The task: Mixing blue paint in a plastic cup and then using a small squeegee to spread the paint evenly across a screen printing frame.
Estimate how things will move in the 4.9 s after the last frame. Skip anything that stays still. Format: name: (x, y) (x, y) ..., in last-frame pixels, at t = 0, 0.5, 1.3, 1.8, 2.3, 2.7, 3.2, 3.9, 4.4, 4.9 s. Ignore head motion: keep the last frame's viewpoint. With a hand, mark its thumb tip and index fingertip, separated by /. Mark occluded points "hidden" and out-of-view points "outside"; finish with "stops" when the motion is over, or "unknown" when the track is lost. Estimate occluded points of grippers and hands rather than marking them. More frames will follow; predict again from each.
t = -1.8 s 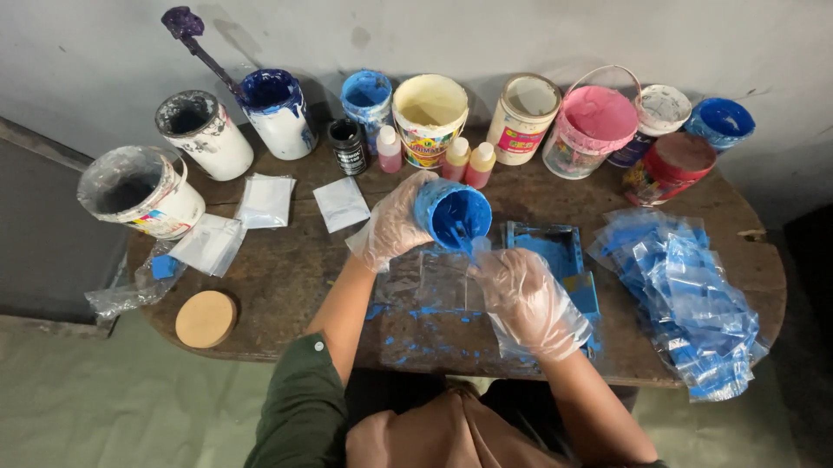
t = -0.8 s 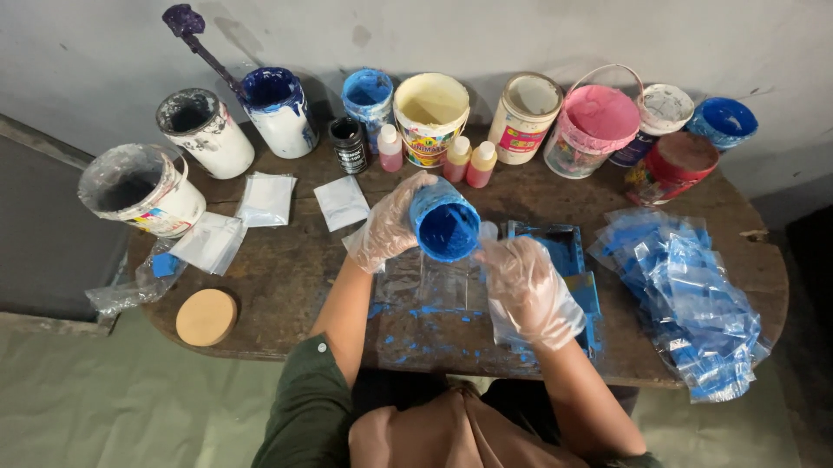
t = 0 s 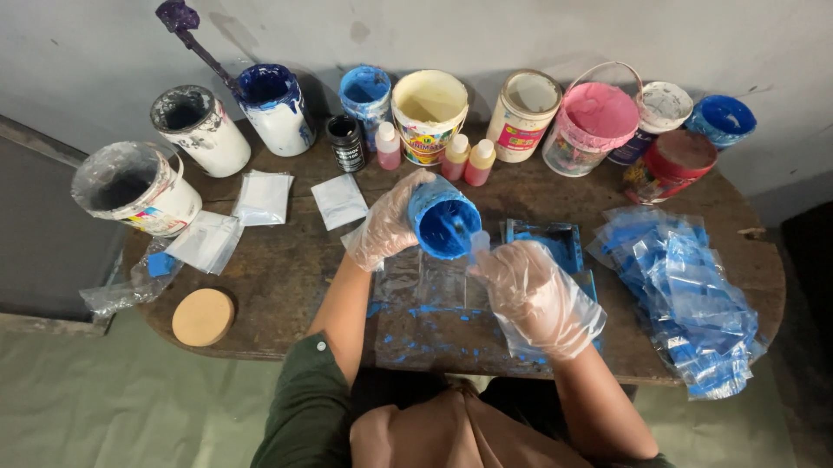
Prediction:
right hand: (490, 296)/(472, 275) (484, 257)/(486, 259) (474, 245)/(488, 247) (472, 262)/(474, 261) (473, 261)/(478, 254) (476, 280)/(475, 267) (473, 259)/(476, 259) (495, 257)/(503, 277) (502, 258)/(505, 275) (460, 260)/(463, 265)

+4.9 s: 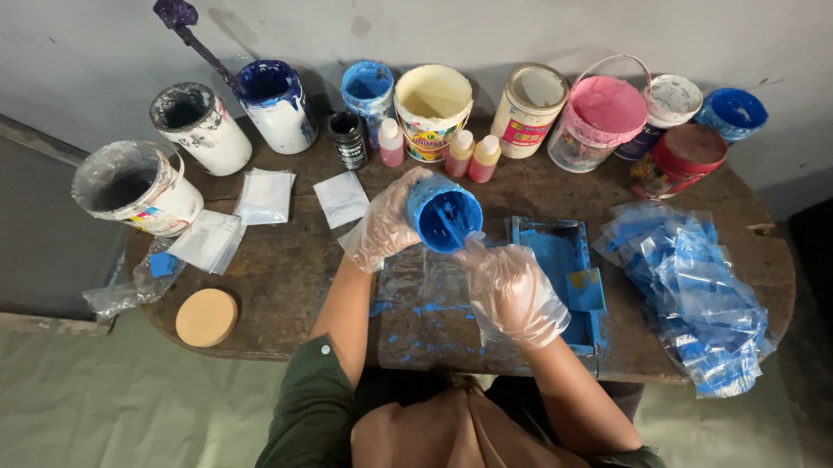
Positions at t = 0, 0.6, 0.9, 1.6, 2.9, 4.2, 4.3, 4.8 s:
blue paint-coated stirring stick: (456, 235) (479, 261) (464, 248) (464, 246) (464, 249) (453, 232) (451, 240) (481, 245)
right hand: (466, 259)/(469, 264) (533, 283)/(513, 283) (497, 264)/(490, 269) (492, 258)/(489, 272) (486, 264)/(482, 269) (457, 248)/(462, 241) (452, 254)/(460, 243) (480, 252)/(487, 248)

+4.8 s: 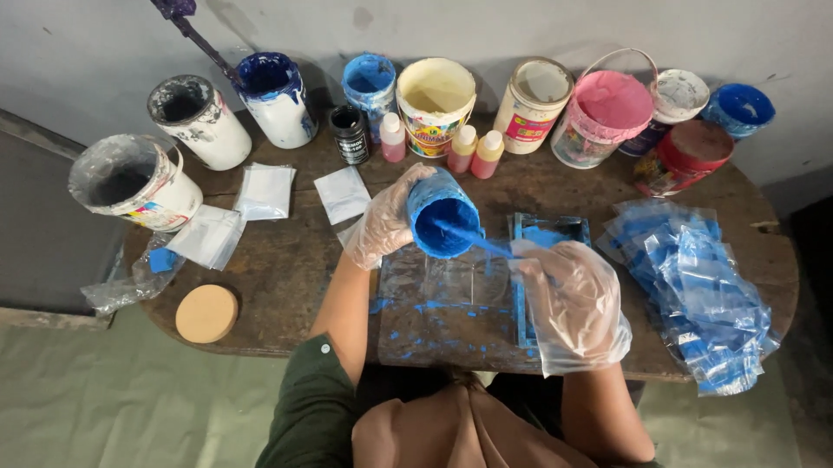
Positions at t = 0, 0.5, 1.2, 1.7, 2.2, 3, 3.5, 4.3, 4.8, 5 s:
blue paint-coated stirring stick: (484, 243) (470, 235) (467, 233) (457, 233) (468, 251) (461, 251) (464, 233) (455, 237) (467, 226) (457, 224)
right hand: (483, 251)/(490, 247) (484, 250)/(484, 249) (480, 250)/(488, 246) (464, 247)/(471, 248) (478, 267)/(484, 263) (476, 273)/(477, 269) (472, 270)/(472, 249) (456, 265)/(461, 259) (483, 252)/(481, 244) (464, 243)/(462, 228)

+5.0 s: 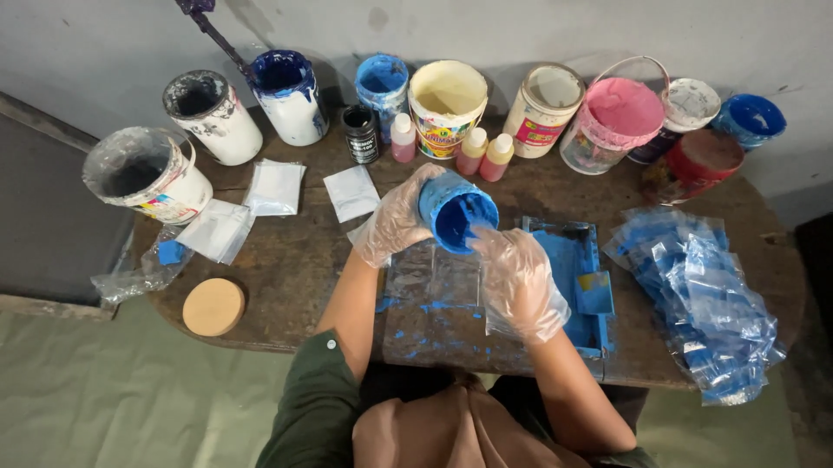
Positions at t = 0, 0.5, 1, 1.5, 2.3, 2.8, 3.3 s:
blue plastic paint cup: (458, 213) (456, 212) (455, 214) (456, 214) (457, 215) (460, 214) (455, 181)
blue paint-coated stirring stick: (469, 225) (462, 235) (489, 224) (472, 247) (487, 232) (485, 234) (537, 224)
left hand: (458, 232)/(445, 180) (457, 229)/(439, 174) (460, 230)/(446, 176) (457, 231)/(444, 174) (464, 227)/(448, 175) (461, 228)/(443, 176) (454, 222)/(438, 158)
right hand: (475, 244)/(473, 228) (477, 255)/(470, 230) (506, 258)/(495, 241) (486, 271)/(491, 259) (504, 265)/(502, 247) (484, 262)/(489, 246) (603, 247)/(591, 238)

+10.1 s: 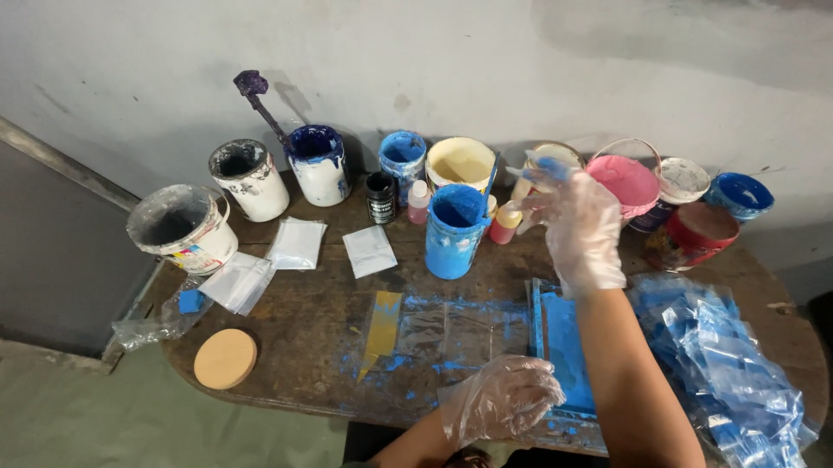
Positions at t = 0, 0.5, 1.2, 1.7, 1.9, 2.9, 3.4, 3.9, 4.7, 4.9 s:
small yellow and blue squeegee: hidden (606, 358) (606, 358) (606, 358) (600, 356) (577, 313) (570, 320) (562, 333) (564, 366) (564, 377)
left hand: (543, 402)/(557, 386) (544, 394)/(557, 382) (539, 362)/(536, 330) (549, 388)/(553, 347) (548, 384)/(551, 346) (542, 380)/(536, 365) (539, 378)/(532, 366) (538, 377)/(528, 369) (536, 374)/(531, 372) (533, 372)/(526, 372)
right hand: (557, 171)/(535, 161) (677, 251)/(611, 238) (649, 343)/(642, 327) (628, 348)/(637, 325) (617, 343)/(629, 321) (583, 319)/(572, 313) (581, 330)/(577, 338) (571, 338)/(557, 333) (587, 373)/(563, 367) (580, 388)/(564, 379)

